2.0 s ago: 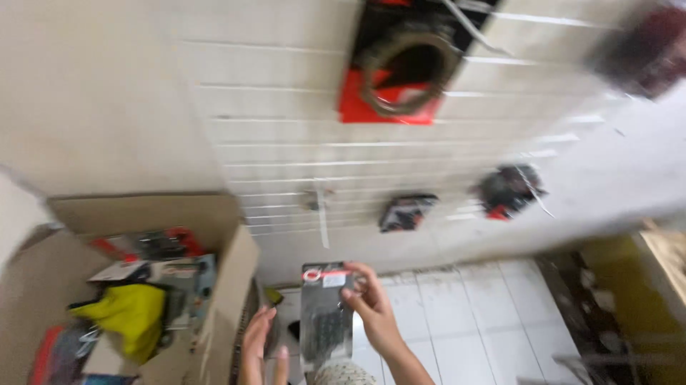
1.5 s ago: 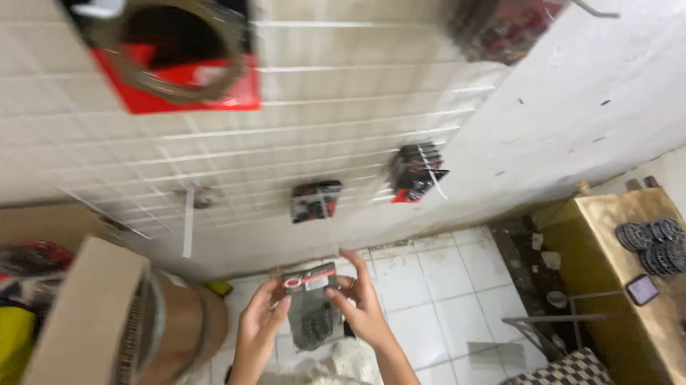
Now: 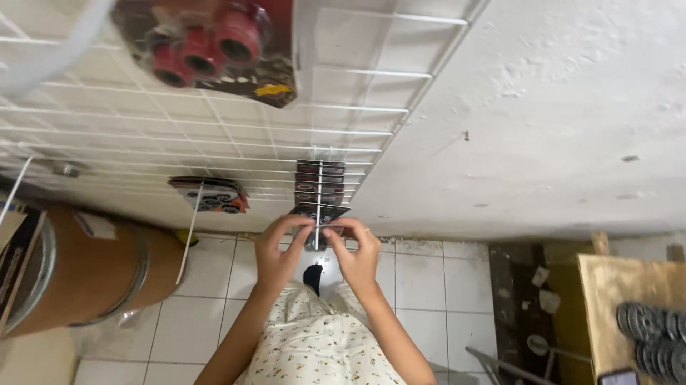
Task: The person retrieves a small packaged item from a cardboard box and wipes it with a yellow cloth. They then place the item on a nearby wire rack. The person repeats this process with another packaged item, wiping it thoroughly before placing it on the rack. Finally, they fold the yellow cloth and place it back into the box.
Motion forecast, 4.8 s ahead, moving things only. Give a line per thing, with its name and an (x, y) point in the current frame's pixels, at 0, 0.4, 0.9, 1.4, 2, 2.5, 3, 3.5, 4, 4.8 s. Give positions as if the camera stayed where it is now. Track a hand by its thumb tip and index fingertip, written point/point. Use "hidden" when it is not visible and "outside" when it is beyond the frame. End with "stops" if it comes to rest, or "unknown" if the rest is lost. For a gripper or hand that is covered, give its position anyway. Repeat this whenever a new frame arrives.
dark gray package with red stripe: (318, 229) (329, 218) (327, 211) (333, 209) (335, 199) (323, 215) hidden hidden hidden hidden
left hand: (309, 228)/(308, 220) (304, 208)/(301, 202) (299, 214)/(298, 201) (310, 216)/(298, 196) (314, 210)/(307, 192) (317, 296)/(320, 291) outside outside outside outside
right hand: (324, 232)/(333, 225) (351, 209)/(361, 193) (351, 200)/(348, 195) (363, 205)/(358, 174) (362, 207)/(354, 175) (328, 279)/(331, 259) (183, 334)/(187, 317) outside outside outside

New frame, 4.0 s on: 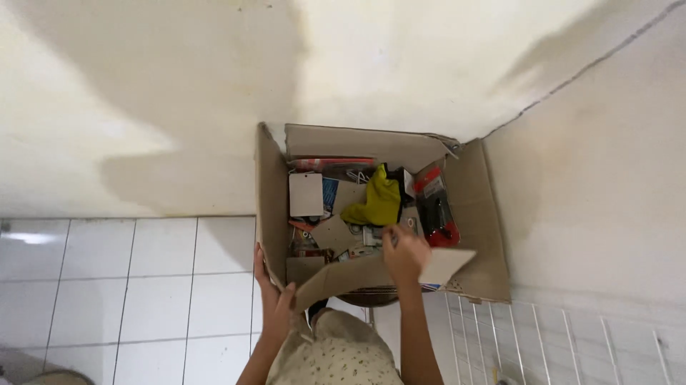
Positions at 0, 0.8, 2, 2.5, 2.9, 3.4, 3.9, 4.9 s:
yellow cloth: (376, 200) (350, 209) (345, 255) (388, 214) (382, 264) (386, 275) (315, 236) (307, 262)
white carded package with ring picture: hidden hidden hidden (356, 227) (356, 227) (340, 243) (293, 220) (317, 233)
left hand: (293, 280)/(258, 245) (272, 235)/(264, 193) (272, 232)/(280, 208) (276, 232)/(284, 213) (272, 233)/(279, 213) (326, 252)/(328, 218) (302, 238)/(303, 223) (297, 230)/(318, 233)
right hand: (387, 232)/(385, 232) (333, 219)/(345, 184) (345, 267)/(330, 249) (380, 193)/(390, 172) (366, 244)/(378, 234) (359, 245)/(361, 241) (335, 238)/(335, 205) (320, 273)/(315, 238)

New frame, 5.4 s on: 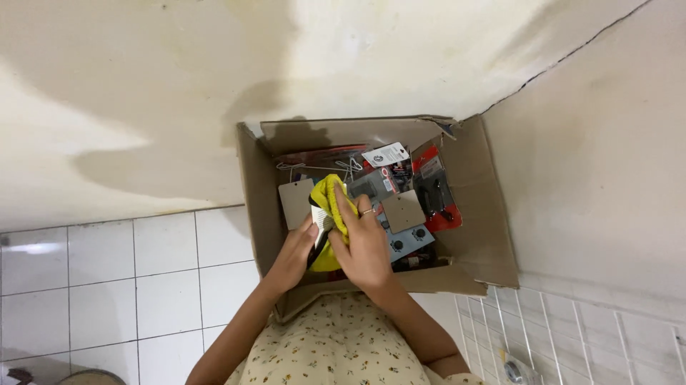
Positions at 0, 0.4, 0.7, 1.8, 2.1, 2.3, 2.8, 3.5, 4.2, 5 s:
yellow cloth: (328, 217) (312, 217) (320, 222) (336, 216) (330, 214) (318, 199) (344, 207) (333, 221) (344, 221) (339, 215)
white carded package with ring picture: (325, 217) (321, 204) (319, 206) (320, 210) (314, 203) (310, 198) (327, 209) (316, 196) (327, 217) (318, 215)
left hand: (314, 225)/(324, 203) (302, 222)/(317, 212) (308, 222)/(319, 214) (316, 222)/(314, 194) (319, 215)/(311, 187) (308, 212)/(302, 183) (325, 224)/(321, 194) (300, 221)/(309, 191) (308, 220)/(308, 191) (295, 219)/(307, 190)
right hand: (329, 235)/(331, 188) (316, 235)/(310, 195) (319, 223)/(329, 208) (334, 201)/(338, 186) (327, 169)/(326, 164) (318, 187)/(315, 178) (339, 185)/(339, 176) (315, 219)/(309, 204) (338, 214)/(333, 200) (328, 206)/(325, 195)

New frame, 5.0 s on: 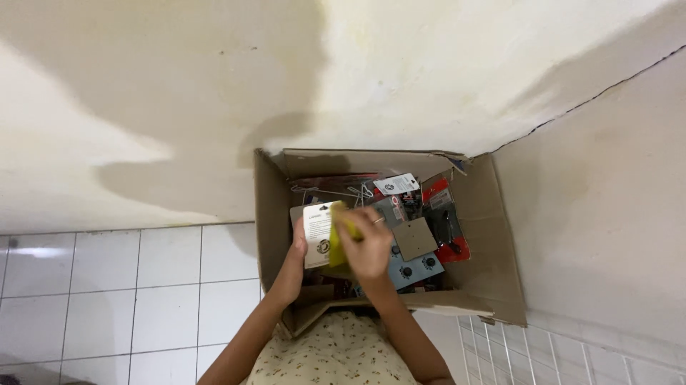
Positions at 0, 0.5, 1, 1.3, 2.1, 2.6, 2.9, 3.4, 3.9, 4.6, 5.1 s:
yellow cloth: (342, 233) (325, 241) (328, 246) (338, 231) (330, 235) (329, 238) (334, 229) (336, 236) (324, 255) (361, 242) (355, 245)
white carded package with ring picture: (322, 234) (317, 219) (305, 212) (319, 221) (330, 230) (321, 229) (315, 227) (328, 234) (318, 222) (319, 224) (315, 229)
left hand: (301, 238)/(311, 211) (286, 230)/(299, 204) (286, 219)/(290, 203) (296, 231)/(304, 193) (304, 244)/(313, 209) (290, 242)/(308, 201) (288, 234)/(301, 200) (306, 240)/(316, 208) (286, 231)/(307, 197) (320, 237)/(311, 208) (315, 232)/(312, 214)
right hand: (332, 225)/(329, 215) (317, 241)/(314, 232) (321, 246)/(321, 234) (327, 229)/(322, 219) (319, 226)/(316, 212) (327, 225)/(323, 211) (326, 228)/(320, 216) (326, 222)/(321, 212) (314, 252)/(311, 243) (356, 243)/(362, 226) (358, 231)/(355, 212)

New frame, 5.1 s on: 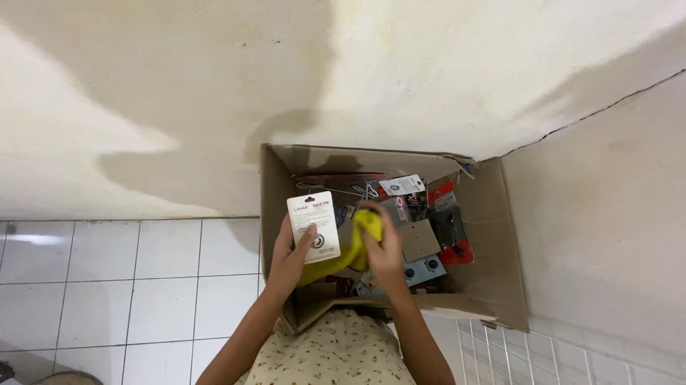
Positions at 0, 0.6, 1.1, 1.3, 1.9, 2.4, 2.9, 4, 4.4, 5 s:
yellow cloth: (354, 244) (348, 240) (350, 237) (349, 236) (350, 237) (349, 257) (349, 261) (355, 246) (352, 261) (334, 270)
white carded package with ring picture: (314, 227) (317, 246) (323, 247) (330, 260) (334, 264) (327, 254) (330, 248) (328, 251) (325, 247) (327, 231)
left hand: (314, 230)/(311, 211) (299, 228)/(315, 212) (310, 232)/(326, 214) (317, 238)/(332, 225) (321, 238)/(339, 235) (307, 231)/(331, 228) (302, 225)/(335, 222) (297, 227)/(333, 222) (291, 220)/(324, 210) (311, 224)/(325, 215)
right hand: (357, 231)/(355, 211) (330, 246)/(328, 230) (340, 234)/(339, 221) (338, 234)/(339, 220) (341, 239)/(341, 225) (337, 257)/(336, 244) (334, 264)/(333, 251) (339, 251)/(341, 247) (340, 257)/(341, 251) (327, 271)/(325, 260)

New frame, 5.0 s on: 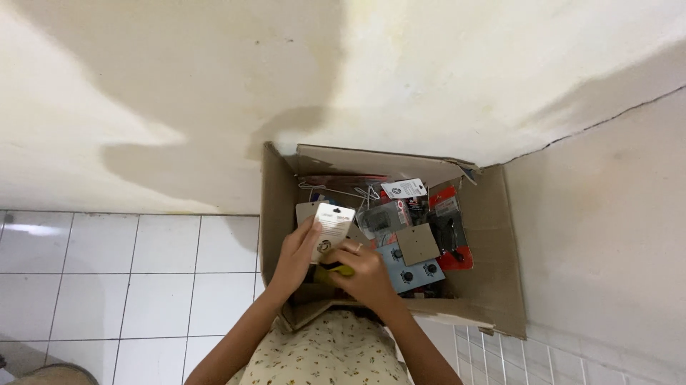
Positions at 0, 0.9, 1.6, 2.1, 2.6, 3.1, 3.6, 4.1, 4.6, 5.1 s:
yellow cloth: (337, 272) (356, 243) (363, 241) (352, 260) (358, 252) (343, 271) (360, 248) (349, 249) (344, 249) (348, 260)
white carded package with ring picture: (330, 233) (343, 257) (339, 246) (333, 235) (322, 226) (321, 230) (321, 237) (326, 242) (320, 245) (312, 238)
left hand: (316, 225)/(329, 217) (335, 245)/(341, 220) (330, 243)/(331, 213) (319, 232)/(321, 210) (323, 234)/(325, 221) (322, 234)/(327, 212) (288, 218)/(327, 207) (308, 224)/(344, 215) (300, 223)/(339, 211) (287, 220)/(323, 202)
right hand: (329, 273)/(328, 261) (347, 232)/(352, 226) (343, 237)/(347, 230) (329, 262)/(332, 248) (359, 243)/(362, 232) (342, 256)/(348, 243) (342, 245)/(347, 235) (313, 252)/(317, 242) (334, 239)/(338, 231) (330, 250)/(337, 242)

